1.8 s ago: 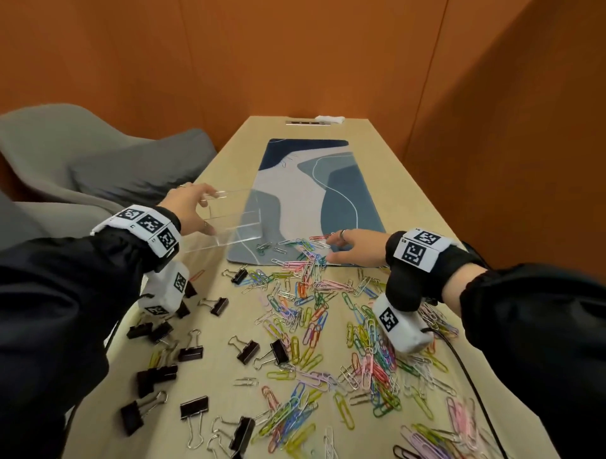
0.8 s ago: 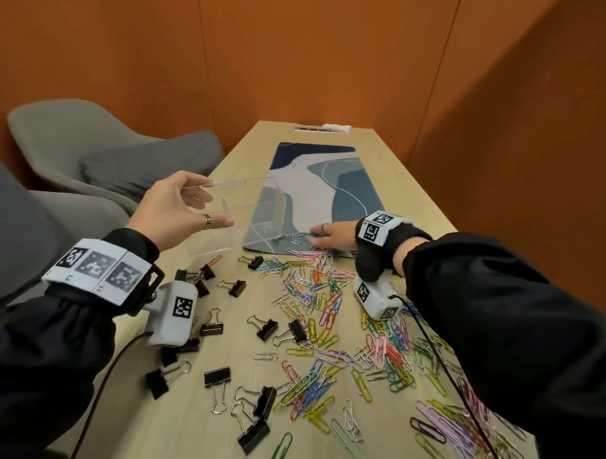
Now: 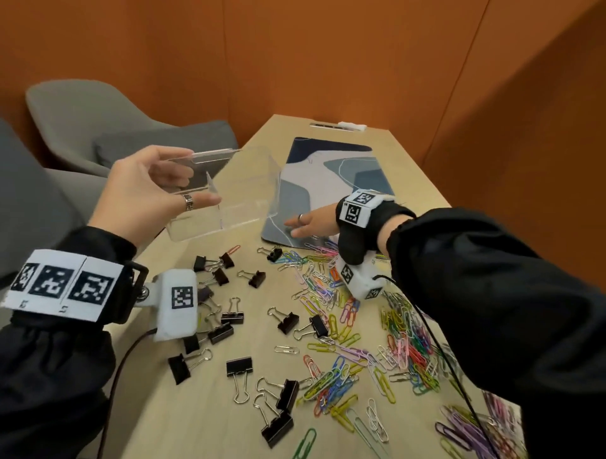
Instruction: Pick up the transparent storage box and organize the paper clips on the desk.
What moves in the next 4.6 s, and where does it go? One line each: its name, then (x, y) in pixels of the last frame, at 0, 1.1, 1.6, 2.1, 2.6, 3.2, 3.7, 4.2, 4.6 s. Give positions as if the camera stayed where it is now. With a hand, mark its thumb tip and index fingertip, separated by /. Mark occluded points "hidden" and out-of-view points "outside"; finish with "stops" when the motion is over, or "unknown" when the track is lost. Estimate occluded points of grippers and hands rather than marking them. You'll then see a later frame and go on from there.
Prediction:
transparent storage box: (225, 193) (195, 190) (184, 190) (195, 195) (205, 199) (209, 200) (218, 204) (228, 207) (237, 208)
black binder clip: (275, 255) (257, 246) (244, 260) stops
left hand: (222, 196)/(198, 150) (194, 190)/(159, 146) (185, 187)/(150, 147) (197, 193)/(165, 153) (208, 200)/(178, 162) (214, 200)/(186, 159) (221, 205)/(196, 163) (231, 208)/(207, 163) (236, 211)/(216, 164)
right hand: (293, 234)/(290, 223) (250, 250)/(255, 243) (258, 233)/(234, 245) (304, 239)/(271, 236) (314, 239)/(297, 246) (333, 268)/(322, 262) (306, 283)/(291, 273) (335, 313)/(318, 284) (345, 301)/(341, 288)

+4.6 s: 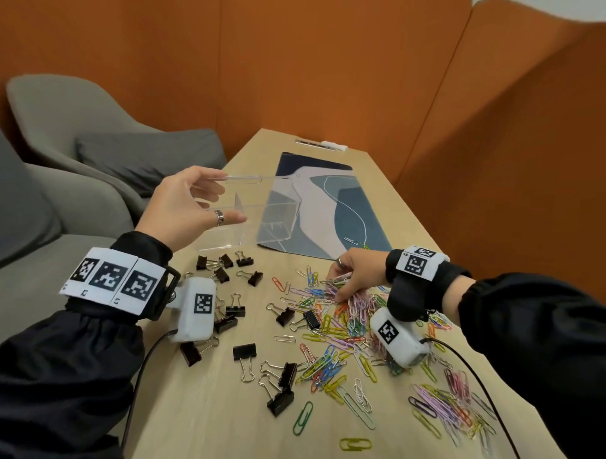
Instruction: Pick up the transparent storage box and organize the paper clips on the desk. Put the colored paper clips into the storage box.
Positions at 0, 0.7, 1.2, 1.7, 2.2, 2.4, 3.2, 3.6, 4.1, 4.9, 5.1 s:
transparent storage box: (248, 212) (272, 239) (276, 242) (279, 244) (257, 214) (252, 213) (242, 206) (240, 206) (236, 208) (248, 209) (258, 207)
pile of colored paper clips: (355, 326) (356, 335) (356, 335) (356, 335) (356, 335) (356, 335) (356, 335) (356, 335) (356, 335) (354, 345) (357, 343)
small bunch of colored paper clips: (339, 281) (337, 188) (308, 197) (299, 253) (280, 236) (275, 234) (265, 226) (264, 225) (262, 224) (272, 229) (281, 225)
black binder clip: (312, 319) (312, 319) (312, 319) (312, 319) (312, 319) (312, 319) (314, 323) (319, 321) (243, 292) stops
left hand: (249, 214)/(231, 173) (277, 231)/(257, 191) (282, 228)/(264, 195) (276, 220)/(263, 194) (249, 197)/(229, 174) (244, 196)/(222, 172) (235, 187)/(211, 167) (231, 187)/(209, 168) (231, 187)/(206, 168) (243, 190)/(216, 167) (251, 192)/(224, 164)
right hand: (334, 300)/(331, 288) (324, 201)/(320, 192) (297, 216)/(292, 200) (300, 219)/(292, 206) (311, 268)/(309, 268) (306, 329)/(300, 308) (314, 326)/(299, 311) (317, 329)/(314, 309) (247, 271)/(250, 275) (307, 334)/(284, 321) (331, 320)/(321, 322)

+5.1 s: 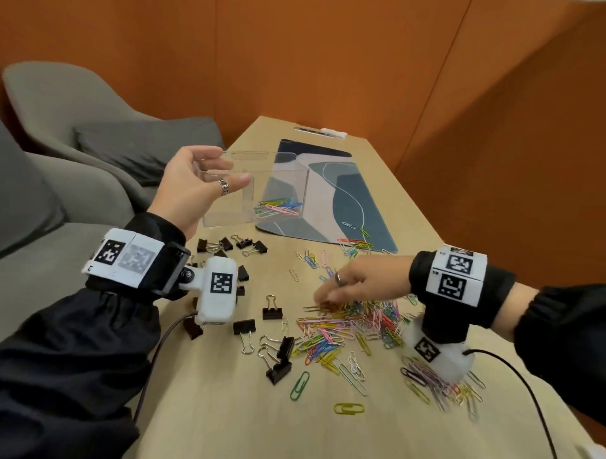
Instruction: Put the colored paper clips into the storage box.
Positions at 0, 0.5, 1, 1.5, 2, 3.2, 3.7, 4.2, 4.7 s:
transparent storage box: (256, 189) (270, 196) (271, 200) (272, 201) (279, 207) (281, 215) (283, 218) (292, 228) (291, 222)
pile of colored paper clips: (352, 320) (347, 316) (353, 308) (353, 308) (355, 307) (360, 311) (361, 320) stops
small bunch of colored paper clips: (278, 207) (291, 215) (292, 218) (293, 220) (299, 226) (302, 232) (301, 238) (313, 250) hidden
small bunch of colored paper clips: hidden hidden hidden hidden hidden (357, 281) (361, 208) (313, 208) (308, 237)
left hand: (248, 174)/(221, 147) (268, 186)/(239, 157) (270, 189)/(241, 160) (268, 193)/(241, 165) (278, 199)/(249, 170) (280, 205)/(254, 175) (282, 208)/(261, 176) (289, 213)/(272, 184) (288, 211)/(268, 182)
right hand: (327, 298)/(318, 300) (298, 265)/(296, 261) (350, 228)/(346, 227) (343, 224)/(352, 225) (347, 250)/(348, 253) (355, 299)/(349, 285) (354, 221)/(349, 211) (313, 217)/(303, 205) (378, 177)/(368, 198)

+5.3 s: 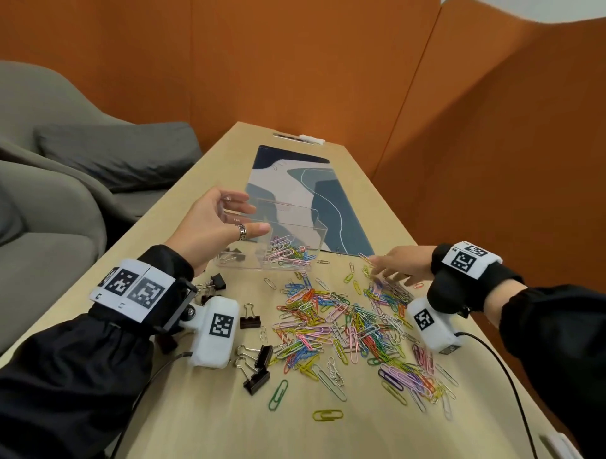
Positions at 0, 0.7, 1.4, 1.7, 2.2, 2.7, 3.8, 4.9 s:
small bunch of colored paper clips: hidden hidden hidden hidden hidden (333, 300) (302, 216) (298, 239)
right hand: (369, 256)/(374, 276) (368, 248)/(376, 261) (325, 258)/(333, 266) (318, 263)/(323, 267) (347, 267)/(354, 268) (328, 320)/(324, 293) (305, 220)/(303, 212) (292, 203)/(285, 186)

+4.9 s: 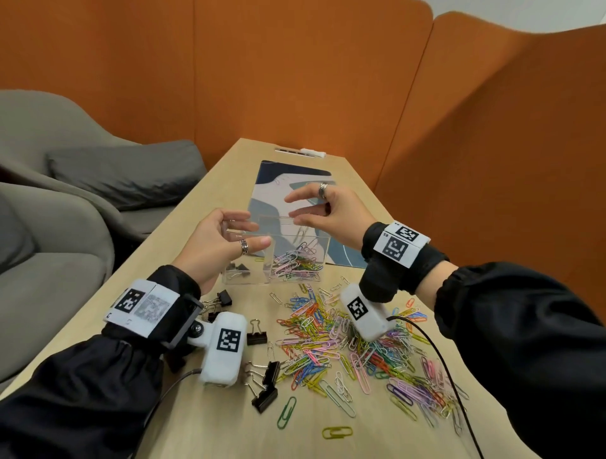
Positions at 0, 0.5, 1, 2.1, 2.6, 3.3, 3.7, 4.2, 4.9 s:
transparent storage box: (276, 250) (236, 226) (223, 218) (233, 225) (241, 228) (274, 222) (270, 230) (274, 234) (280, 243)
pile of colored paper clips: (348, 341) (348, 341) (340, 343) (329, 351) (326, 346) (347, 345) (347, 346) (356, 352) (362, 357)
small bunch of colored paper clips: (301, 254) (259, 229) (246, 220) (252, 228) (260, 233) (294, 228) (291, 236) (293, 241) (300, 252)
large green paper clip: (286, 413) (286, 413) (286, 413) (286, 413) (282, 402) (310, 380) hidden hidden hidden
left hand: (268, 236)/(251, 211) (232, 211)/(203, 191) (219, 204)/(185, 185) (229, 209)/(197, 192) (236, 214)/(207, 194) (267, 207)/(237, 185) (265, 215)/(236, 193) (268, 222)/(241, 200) (277, 229)/(252, 204)
right hand: (294, 218)/(287, 203) (284, 265)/(282, 257) (281, 287)/(269, 280) (275, 347)/(248, 359) (302, 404)/(273, 394) outside/(316, 430) (305, 410)/(268, 383) (309, 366)/(275, 313) (339, 336)/(330, 326)

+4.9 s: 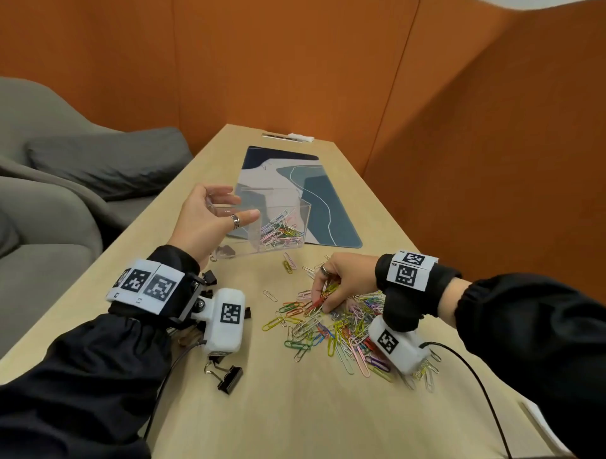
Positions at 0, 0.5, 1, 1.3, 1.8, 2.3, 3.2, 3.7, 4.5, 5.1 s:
transparent storage box: (260, 222) (267, 235) (274, 234) (276, 236) (277, 229) (278, 232) (282, 239) (280, 238) (279, 238) (284, 239)
pile of colored paper clips: (341, 326) (349, 327) (349, 327) (349, 327) (349, 327) (351, 329) (343, 328) (332, 319) stops
small bunch of colored paper clips: (280, 230) (284, 248) hidden hidden hidden hidden hidden hidden hidden hidden
small bunch of colored paper clips: (326, 293) (324, 202) (301, 228) (298, 247) (299, 238) (300, 243) (304, 248) (303, 248) (300, 249) hidden
small bunch of colored paper clips: hidden hidden hidden hidden hidden hidden (383, 334) (372, 311) (343, 214) (309, 246)
left hand: (257, 209)/(232, 184) (268, 224)/(248, 196) (270, 221)/(253, 194) (274, 223)/(255, 195) (271, 218)/(251, 191) (275, 221)/(254, 194) (278, 226)/(260, 199) (278, 226)/(258, 197) (278, 226)/(258, 198) (280, 226)/(262, 201)
right hand: (320, 309)/(313, 301) (316, 213)/(310, 207) (304, 222)/(286, 217) (311, 223)/(289, 219) (366, 226)/(369, 233) (367, 295)/(367, 287) (379, 360)/(370, 322) (374, 324)/(368, 309) (340, 219)/(338, 208) (302, 221)/(302, 209)

